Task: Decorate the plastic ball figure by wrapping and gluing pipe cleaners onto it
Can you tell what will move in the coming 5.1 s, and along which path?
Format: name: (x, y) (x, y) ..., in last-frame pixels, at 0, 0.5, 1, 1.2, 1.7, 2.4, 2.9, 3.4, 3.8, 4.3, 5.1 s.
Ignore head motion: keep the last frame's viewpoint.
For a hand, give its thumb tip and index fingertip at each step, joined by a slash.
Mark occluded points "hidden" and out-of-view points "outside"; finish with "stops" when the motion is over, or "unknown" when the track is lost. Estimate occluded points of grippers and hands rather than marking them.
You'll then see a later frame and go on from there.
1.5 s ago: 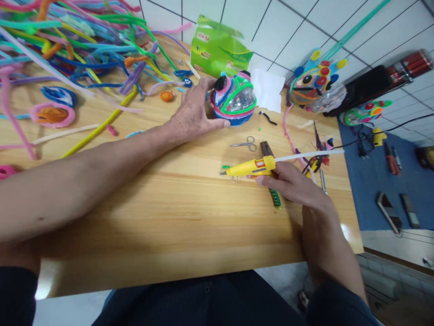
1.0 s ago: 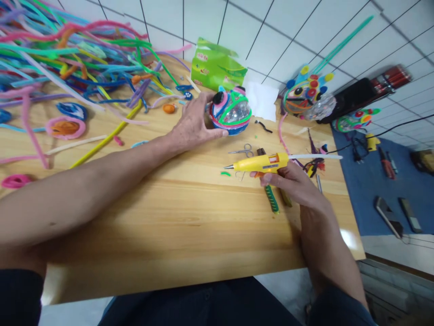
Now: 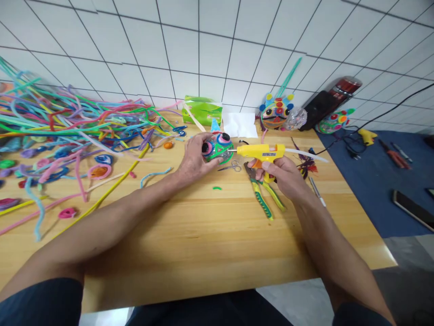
yellow hot glue gun: (264, 153) (262, 138) (258, 140) stops
left hand: (219, 159)/(213, 136) (217, 160)/(216, 148) (218, 161)/(218, 147) (217, 161)/(221, 145) (218, 162)/(217, 146) (219, 161)/(221, 150) stops
right hand: (257, 162)/(256, 166) (255, 148)/(256, 153) (249, 149)/(253, 153) (249, 150)/(255, 156) (247, 150)/(252, 156) (245, 150)/(249, 158) (245, 150)/(250, 159) (244, 150)/(250, 158) (245, 150)/(249, 157) (245, 150)/(250, 158) (245, 150)/(253, 157)

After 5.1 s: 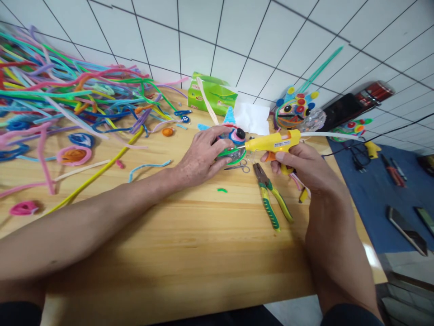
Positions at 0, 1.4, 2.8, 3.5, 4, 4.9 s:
yellow hot glue gun: (276, 143) (299, 134) (310, 146) stops
right hand: (267, 153)/(271, 161) (288, 147)/(287, 152) (271, 158)/(270, 150) (237, 148)/(243, 132) (238, 146)/(244, 131) (236, 149)/(241, 132)

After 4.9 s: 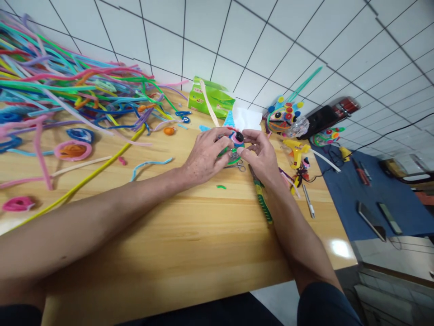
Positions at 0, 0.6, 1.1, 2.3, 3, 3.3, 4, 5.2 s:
plastic ball figure with blue ears and pink-ringed eyes: (233, 146) (233, 147) (233, 147) (233, 147) (233, 148) (229, 144) (228, 142) (238, 138)
left hand: (230, 152)/(232, 150) (229, 153)/(233, 151) (226, 158)/(233, 151) (224, 154)/(234, 148) (226, 153)/(235, 147) (227, 153)/(225, 122) (233, 155)/(221, 133) (235, 160)/(224, 110)
right hand: (235, 149)/(240, 134) (235, 149)/(238, 135) (234, 148)/(238, 136) (232, 150)/(238, 136) (231, 150)/(240, 129) (231, 149)/(238, 132) (231, 153)/(238, 129) (238, 157)/(258, 119)

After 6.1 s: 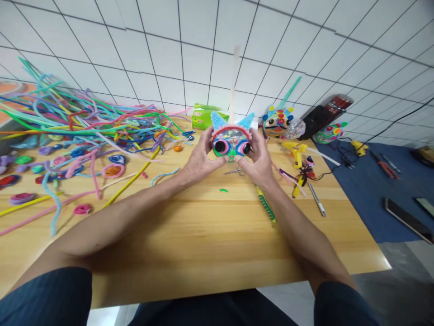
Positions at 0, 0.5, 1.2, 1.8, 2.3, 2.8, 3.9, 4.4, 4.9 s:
plastic ball figure with blue ears and pink-ringed eyes: (231, 142) (228, 146) (224, 149) (215, 134) (216, 136) (221, 147) (210, 139) stops
left hand: (233, 162)/(219, 126) (228, 161)/(218, 133) (227, 159)/(217, 141) (220, 142)/(205, 126) (220, 144)/(208, 132) (221, 146)/(208, 131) (204, 199)/(183, 223) (199, 178)/(192, 184) (200, 178)/(198, 166)
right hand: (233, 159)/(248, 126) (231, 158)/(242, 132) (230, 157)/(237, 135) (247, 149)/(247, 155) unknown

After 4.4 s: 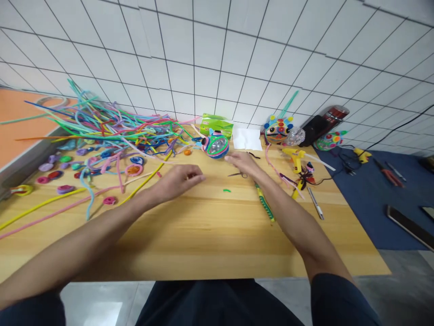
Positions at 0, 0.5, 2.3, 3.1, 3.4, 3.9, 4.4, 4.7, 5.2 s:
plastic ball figure with blue ears and pink-ringed eyes: (216, 145) (216, 145) (202, 125) (232, 154) stops
pliers with green and yellow handles: (262, 195) (262, 195) (226, 161) hidden hidden hidden hidden hidden hidden
left hand: (206, 177)/(199, 182) (207, 176)/(205, 166) (201, 127)/(194, 125) (235, 164)/(225, 142) (233, 165)/(227, 139) (224, 173)/(221, 154) unknown
right hand: (222, 154)/(228, 162) (304, 152)/(295, 154) (238, 159)/(232, 157) (238, 170)/(240, 150) (236, 169)/(240, 147) (234, 167)/(239, 153) stops

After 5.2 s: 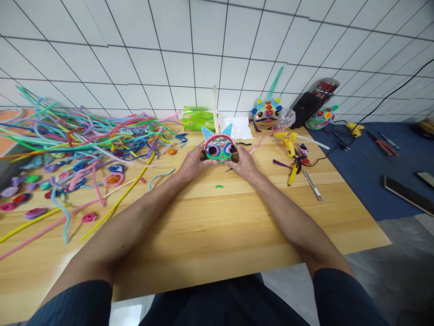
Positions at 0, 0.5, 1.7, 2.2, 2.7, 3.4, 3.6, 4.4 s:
right hand: (225, 162)/(227, 146) (224, 162)/(227, 149) (191, 214)/(180, 218) (225, 218)/(218, 213) (210, 250)/(201, 243) (210, 253)/(197, 246) (206, 252)/(198, 246) (207, 229)/(207, 230)

